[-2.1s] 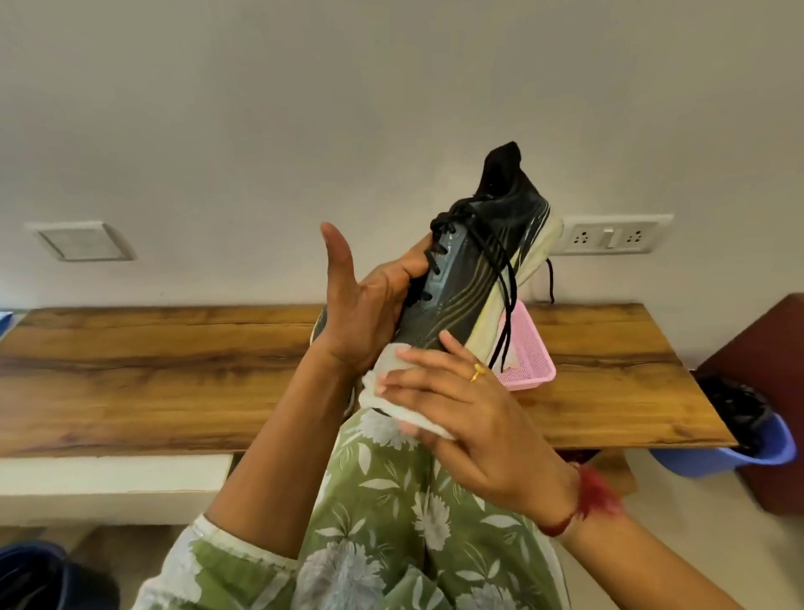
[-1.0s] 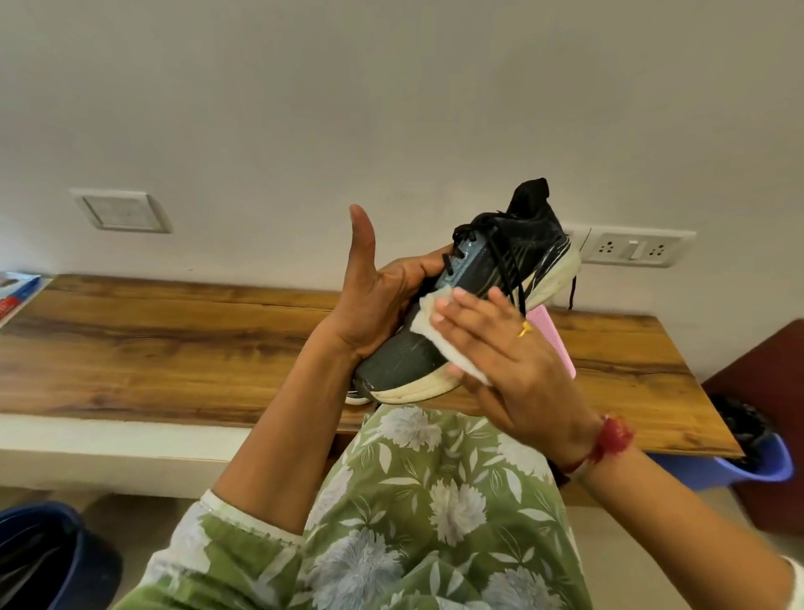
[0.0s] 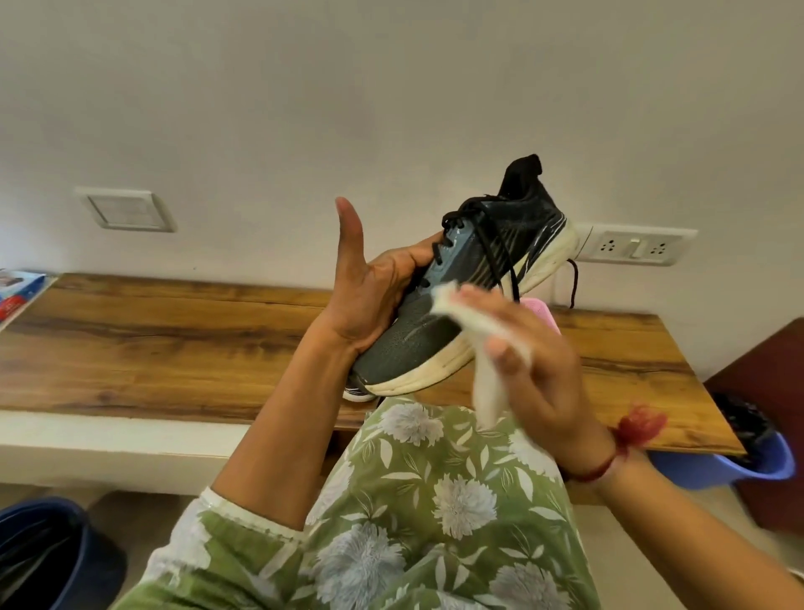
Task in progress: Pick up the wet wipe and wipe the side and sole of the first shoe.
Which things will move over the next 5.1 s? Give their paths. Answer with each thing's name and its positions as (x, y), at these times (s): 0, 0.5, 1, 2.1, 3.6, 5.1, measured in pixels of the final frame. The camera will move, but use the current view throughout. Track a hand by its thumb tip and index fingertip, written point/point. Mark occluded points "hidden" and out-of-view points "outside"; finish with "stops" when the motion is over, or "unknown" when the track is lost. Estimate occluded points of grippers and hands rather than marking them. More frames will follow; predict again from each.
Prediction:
black sneaker with cream sole: (467, 284) (459, 300) (456, 309) (453, 314) (423, 340) (429, 353)
white wet wipe: (480, 337) (456, 298) (427, 332) (430, 326) (561, 362) (527, 240)
left hand: (350, 198)/(481, 266) (355, 222)/(477, 279) (374, 231)/(479, 294) (347, 230)/(470, 289) (348, 259)/(443, 321) (420, 365)/(432, 347)
right hand: (492, 322)/(460, 289) (456, 327)/(454, 283) (434, 359)/(424, 311) (436, 359)/(427, 312) (554, 328)/(527, 363) (535, 227)/(517, 220)

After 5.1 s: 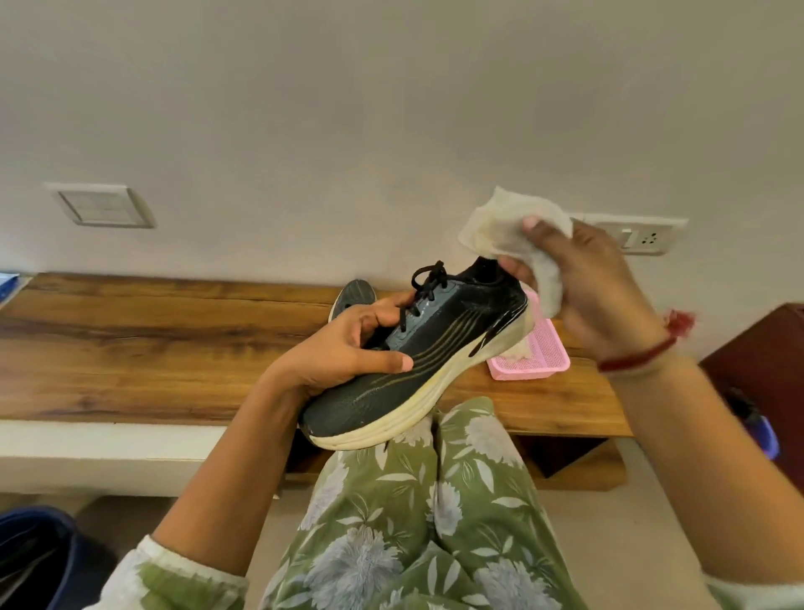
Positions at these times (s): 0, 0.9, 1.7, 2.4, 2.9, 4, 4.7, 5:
white wet wipe: (521, 235) (426, 339) (432, 329) (428, 346) (543, 279) (443, 330) (440, 327) (433, 341)
left hand: (412, 368)/(424, 348) (431, 370)/(444, 346) (429, 385)/(439, 346) (423, 384)/(434, 341) (413, 387)/(432, 347) (358, 287)/(417, 361) (349, 281)/(426, 362) (351, 280)/(425, 362)
right hand: (530, 222)/(510, 214) (445, 364)/(430, 326) (450, 355)/(432, 317) (445, 361)/(422, 327) (567, 256)/(530, 240) (473, 359)/(449, 313) (469, 354)/(443, 316) (461, 362)/(432, 329)

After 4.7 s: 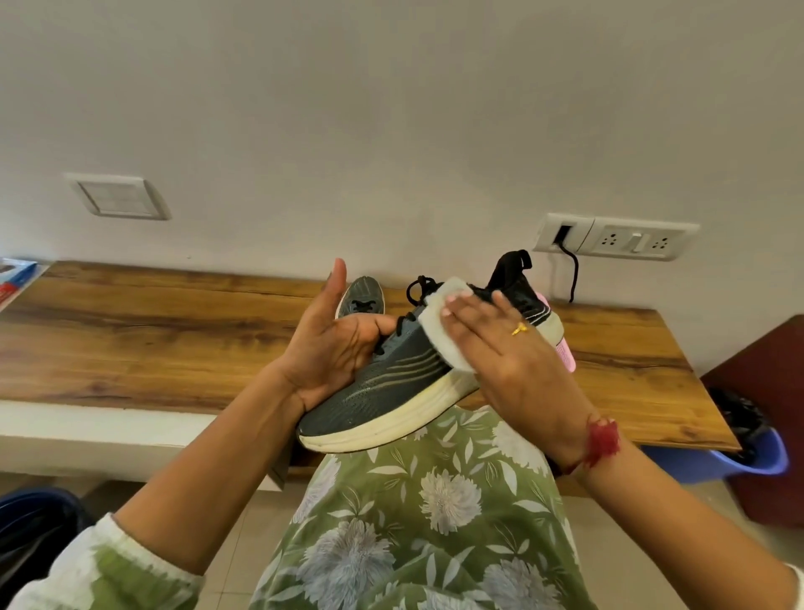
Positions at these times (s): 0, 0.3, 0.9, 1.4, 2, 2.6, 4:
black sneaker with cream sole: (431, 360) (433, 359) (441, 356) (424, 336) (441, 339) (452, 319) (434, 336)
white wet wipe: (446, 321) (438, 334) (423, 340) (459, 326) (432, 320) (365, 401) (452, 317)
left hand: (357, 269)/(430, 353) (360, 269)/(429, 354) (359, 261)/(434, 355) (327, 248)/(422, 330) (342, 255)/(426, 336) (346, 233)/(437, 322) (400, 310)/(412, 329)
right hand: (474, 348)/(448, 310) (466, 355)/(437, 322) (450, 368)/(424, 333) (467, 363)/(460, 305) (451, 353)/(437, 305) (393, 422)/(374, 379) (459, 357)/(449, 307)

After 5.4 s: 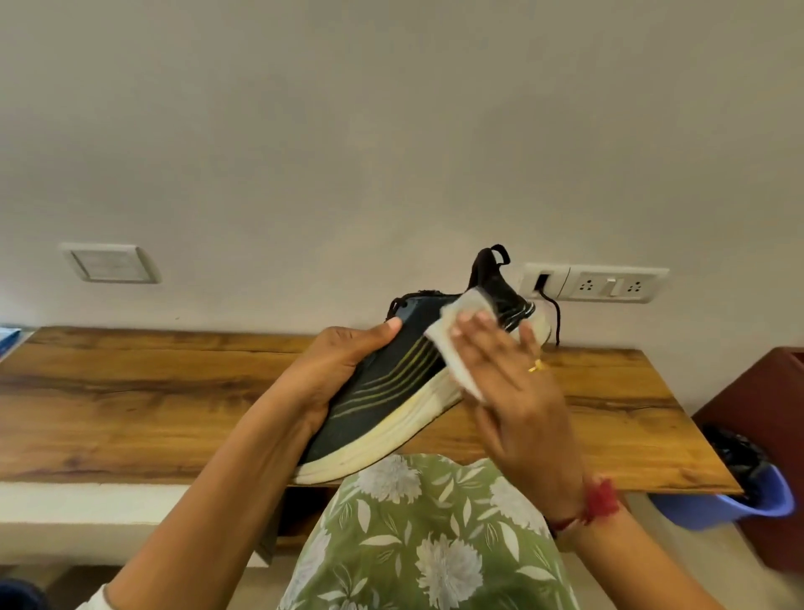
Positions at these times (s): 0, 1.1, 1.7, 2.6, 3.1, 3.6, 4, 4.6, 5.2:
black sneaker with cream sole: (421, 371) (422, 344) (425, 352) (423, 339) (422, 348) (402, 348) (389, 353) (385, 369) (407, 372)
white wet wipe: (457, 335) (441, 300) (402, 332) (431, 339) (444, 331) (489, 354) (451, 299) (423, 325) (406, 355)
left hand: (406, 327)/(413, 359) (398, 292)/(408, 330) (398, 309)/(405, 339) (395, 298)/(405, 327) (395, 305)/(406, 333) (388, 325)/(370, 351) (370, 312)/(344, 357) (364, 337)/(331, 378) (385, 336)/(353, 380)
right hand: (461, 378)/(454, 324) (450, 337)/(442, 283) (419, 364)/(398, 318) (443, 379)/(430, 329) (448, 369)/(442, 320) (488, 343)/(456, 323) (449, 339)/(444, 287) (434, 360)/(428, 310) (418, 391)/(410, 341)

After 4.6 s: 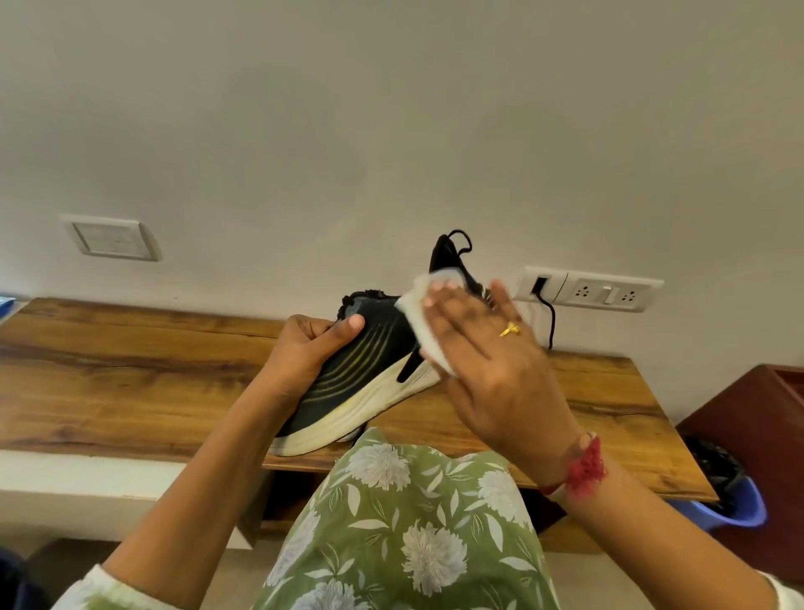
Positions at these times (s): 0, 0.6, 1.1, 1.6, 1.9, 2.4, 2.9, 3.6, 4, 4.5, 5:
black sneaker with cream sole: (387, 352) (407, 358) (418, 361) (404, 362) (402, 352) (401, 351) (391, 356) (388, 368) (396, 373) (389, 371) (384, 368)
white wet wipe: (427, 312) (408, 340) (432, 319) (493, 325) (499, 305) (420, 370) (520, 325) (472, 325) (493, 332) (444, 343) (435, 343)
left hand: (369, 319)/(333, 359) (388, 321)/(353, 362) (400, 327)/(366, 358) (379, 329)/(352, 370) (378, 314)/(358, 355) (372, 316)/(369, 342) (353, 340)/(348, 362) (350, 351)/(328, 381) (359, 354)/(337, 376) (357, 346)/(331, 374) (359, 339)/(321, 375)
right hand: (436, 345)/(433, 297) (417, 375)/(413, 327) (436, 350)/(437, 302) (489, 302)/(464, 283) (503, 311)/(493, 271) (435, 391)/(422, 357) (532, 303)/(479, 293) (471, 331)/(446, 310) (495, 328)/(470, 308) (450, 374)/(440, 325) (448, 380)/(436, 333)

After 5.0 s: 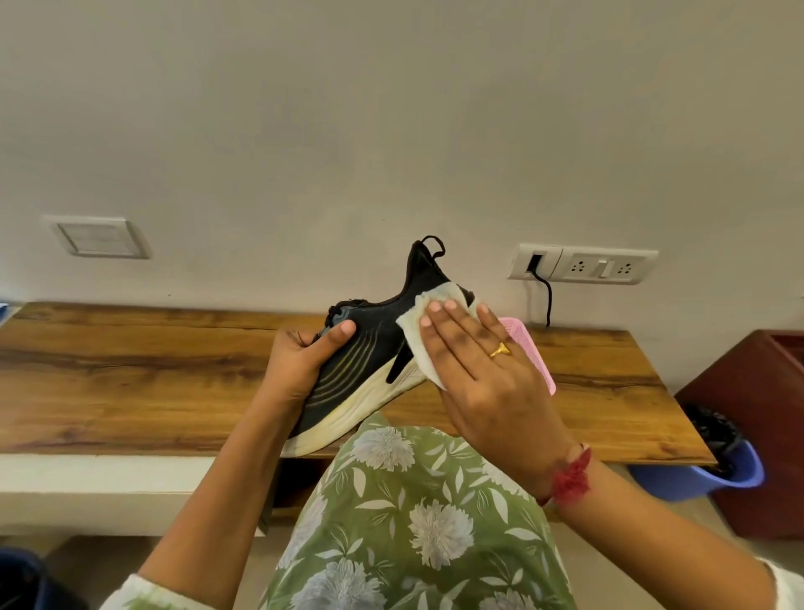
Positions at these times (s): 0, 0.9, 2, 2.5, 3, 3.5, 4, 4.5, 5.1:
black sneaker with cream sole: (381, 352) (383, 357) (399, 360) (388, 355) (386, 364) (390, 359) (390, 352) (395, 358) (377, 339)
white wet wipe: (430, 325) (431, 291) (407, 316) (462, 297) (443, 341) (445, 266) (446, 274) (470, 281) (431, 245)
left hand: (354, 324)/(318, 362) (360, 322)/(328, 362) (372, 309)/(347, 362) (361, 302)/(359, 349) (354, 318)/(334, 367) (370, 318)/(340, 372) (385, 328)/(345, 378) (359, 331)/(327, 386) (332, 326)/(358, 340)
right hand: (444, 361)/(431, 314) (431, 326)/(425, 280) (410, 354)/(401, 307) (463, 314)/(458, 268) (433, 332)/(413, 298) (440, 280)/(437, 251) (439, 305)/(457, 258) (444, 281)/(450, 256) (423, 247)/(401, 230)

